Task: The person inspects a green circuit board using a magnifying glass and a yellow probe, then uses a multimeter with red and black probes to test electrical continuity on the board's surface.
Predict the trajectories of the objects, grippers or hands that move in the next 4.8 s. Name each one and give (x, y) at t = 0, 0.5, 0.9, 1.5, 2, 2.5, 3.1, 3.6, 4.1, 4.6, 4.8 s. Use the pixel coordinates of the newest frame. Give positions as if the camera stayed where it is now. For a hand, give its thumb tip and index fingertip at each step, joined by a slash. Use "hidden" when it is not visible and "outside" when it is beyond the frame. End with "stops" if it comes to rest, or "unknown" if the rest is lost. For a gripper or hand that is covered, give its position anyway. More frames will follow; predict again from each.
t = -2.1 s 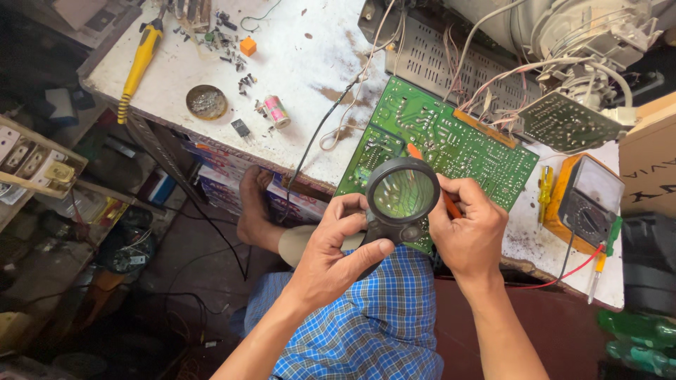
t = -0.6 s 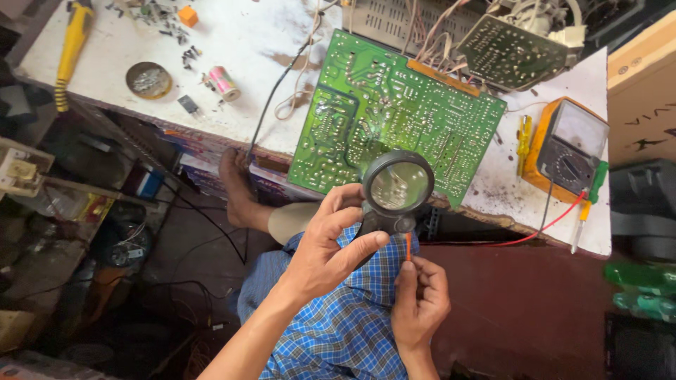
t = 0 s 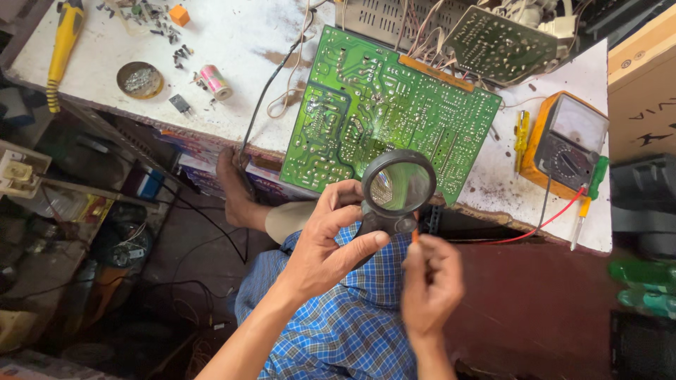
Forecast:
black magnifying glass: (395, 196) (396, 195) (394, 195) (392, 196) (391, 202) (399, 195) (395, 191) (334, 203) (402, 188) stops
orange toothbrush: (415, 239) (399, 206) (420, 201) (417, 221) (436, 190) (425, 193) (425, 206) (538, 163) (478, 188) stops
yellow screwdriver probe: (521, 139) (521, 139) (521, 139) (521, 139) (521, 139) (521, 139) (521, 139) (521, 139) (521, 139) (537, 165) (560, 187)
left hand: (386, 244)/(380, 219) (387, 242)/(382, 218) (386, 241)/(380, 219) (383, 243)/(380, 219) (382, 246)/(380, 220) (388, 241)/(371, 224) (383, 239)/(382, 216) (335, 243)/(342, 219) (387, 234)/(378, 215) (389, 240)/(387, 217) (389, 240)/(388, 217)
right hand: (415, 246)/(419, 240) (406, 196)/(412, 194) (405, 204)/(407, 195) (411, 202)/(416, 202) (428, 185)/(431, 191) (423, 187)/(426, 196) (407, 195)/(411, 196) (501, 174)/(502, 167) (519, 129)/(542, 119) (570, 158)/(539, 155) (582, 179)/(556, 175)

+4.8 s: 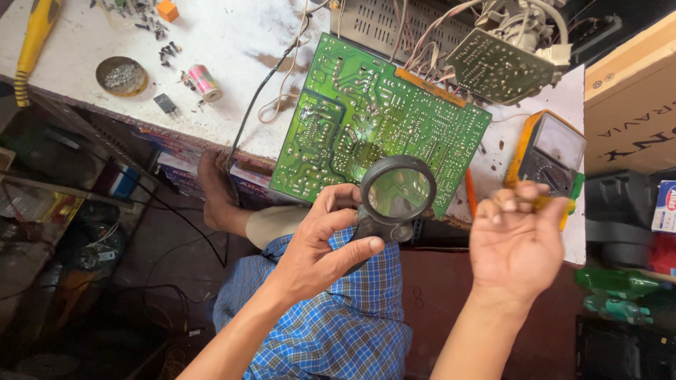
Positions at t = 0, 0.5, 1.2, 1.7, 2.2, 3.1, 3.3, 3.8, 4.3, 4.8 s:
yellow screwdriver probe: (541, 203) (452, 183) (442, 195) (442, 163) (446, 173) (438, 192) (430, 199) (422, 216) stops
right hand: (562, 196)/(538, 191) (416, 166)/(425, 161) (401, 164)/(410, 168) (399, 163)/(411, 156) (403, 158)/(417, 161) (393, 165)/(412, 166) (396, 167)/(408, 172) (392, 185)/(407, 170) (396, 187)/(409, 169) (393, 180)/(404, 167)

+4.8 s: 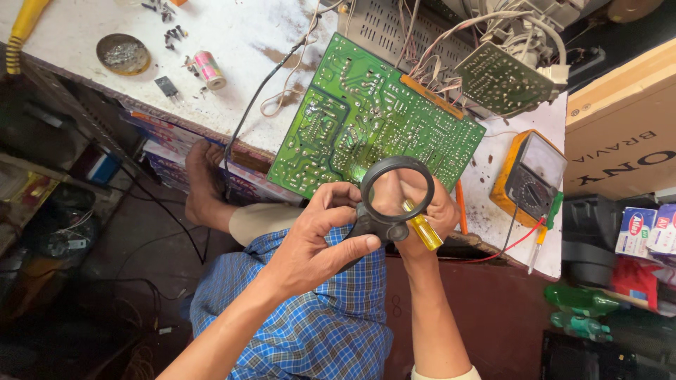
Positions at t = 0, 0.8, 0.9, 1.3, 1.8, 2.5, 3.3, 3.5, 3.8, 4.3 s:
yellow screwdriver probe: (417, 222) (421, 219) (421, 220) (425, 217) (426, 215) (427, 202) (435, 202) (433, 200) (436, 199) (436, 195)
right hand: (389, 184)/(400, 173) (390, 188)/(402, 177) (391, 188)/(401, 177) (389, 181)/(398, 181) (392, 175)/(400, 182) (391, 171)/(404, 176) (399, 167)/(411, 180) stops

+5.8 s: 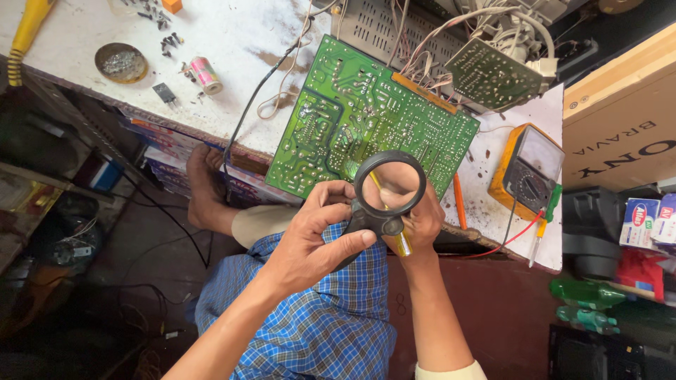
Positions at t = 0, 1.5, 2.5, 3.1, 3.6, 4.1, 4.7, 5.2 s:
black magnifying glass: (386, 197) (378, 208) stops
orange toothbrush: (459, 201) (437, 182) (462, 172) (458, 192) stops
yellow screwdriver probe: (396, 230) (452, 211) (483, 195) (525, 209) (428, 206) (420, 212) (415, 218) (429, 186)
right hand: (369, 188)/(389, 191) (433, 198)/(445, 190) (456, 188)/(457, 198) (519, 193)/(493, 183) (396, 183)/(399, 177) (384, 179)/(391, 180) (380, 185)/(388, 180) (393, 173)/(400, 173)

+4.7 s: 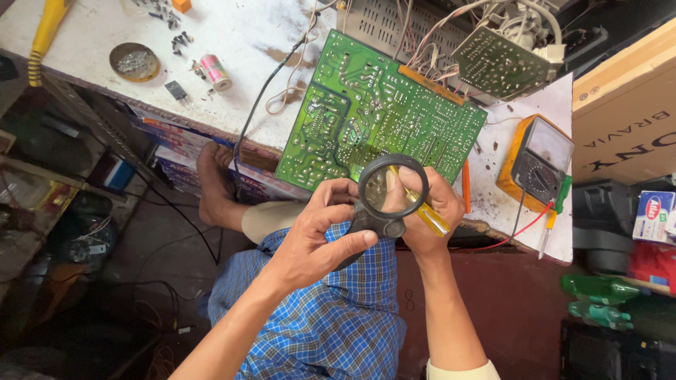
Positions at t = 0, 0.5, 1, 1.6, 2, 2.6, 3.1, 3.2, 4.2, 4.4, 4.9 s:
black magnifying glass: (389, 199) (388, 201) (388, 201) (383, 202) (376, 213) (379, 213) (377, 219) (376, 220) (370, 226) (368, 228) (353, 229)
orange toothbrush: (466, 186) (466, 186) (466, 186) (466, 186) (466, 186) (492, 172) (508, 164) (498, 180) (419, 178) (383, 202) (385, 207)
yellow screwdriver probe: (424, 210) (438, 178) (429, 202) (403, 227) (445, 225) (472, 178) (504, 188) (503, 194) (442, 201) (411, 224) (392, 223)
left hand: (372, 243)/(371, 224) (373, 243)/(373, 224) (372, 244)/(371, 225) (368, 245)/(368, 225) (362, 253)/(363, 230) (366, 255)/(366, 233) (363, 260)/(364, 237) (361, 261)/(362, 238) (359, 267)/(362, 245) (357, 269)/(361, 248) (345, 265)/(350, 244)
right hand: (388, 177)/(396, 173) (401, 166)/(408, 166) (393, 174)/(402, 175) (374, 185)/(386, 184) (428, 194)/(439, 196) (465, 175)/(472, 184) (490, 179)/(499, 182) (483, 183)/(497, 183) (408, 193)/(415, 210) (398, 196)/(407, 208) (385, 194)/(389, 200)

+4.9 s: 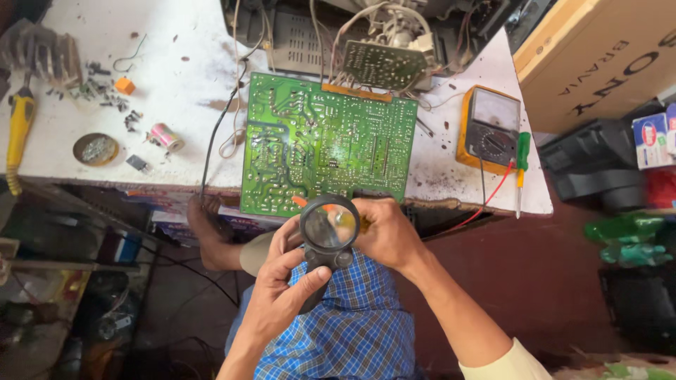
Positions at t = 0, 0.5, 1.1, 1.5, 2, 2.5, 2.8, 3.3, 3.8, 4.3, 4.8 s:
black magnifying glass: (328, 239) (323, 237) (318, 236) (321, 236) (326, 233) (328, 225) (303, 234) (211, 260) (202, 268) (212, 268) (216, 268)
orange toothbrush: (327, 212) (367, 171) (382, 125) (377, 128) (452, 132) (418, 145) (378, 107) (359, 102) (371, 116) (400, 119) (434, 112)
yellow screwdriver probe: (363, 223) (383, 189) (391, 145) (384, 145) (463, 151) (437, 175) (394, 142) (376, 136) (393, 152) (419, 155) (445, 150)
left hand: (327, 274)/(330, 252) (324, 272)/(327, 251) (320, 267)/(325, 249) (322, 268)/(325, 248) (326, 266)/(328, 247) (327, 258)/(331, 243) (303, 267)/(306, 246) (231, 272)/(222, 246) (222, 277)/(216, 254) (230, 281)/(225, 259) (238, 277)/(229, 252)
right hand: (349, 198)/(356, 203) (361, 188)/(369, 199) (374, 145)/(379, 155) (374, 142)/(376, 158) (427, 148)/(431, 164) (432, 143)/(444, 154) (392, 122)/(403, 127) (374, 115)/(390, 116) (391, 122)/(404, 127) (410, 133)/(422, 134) (431, 138)/(433, 131)

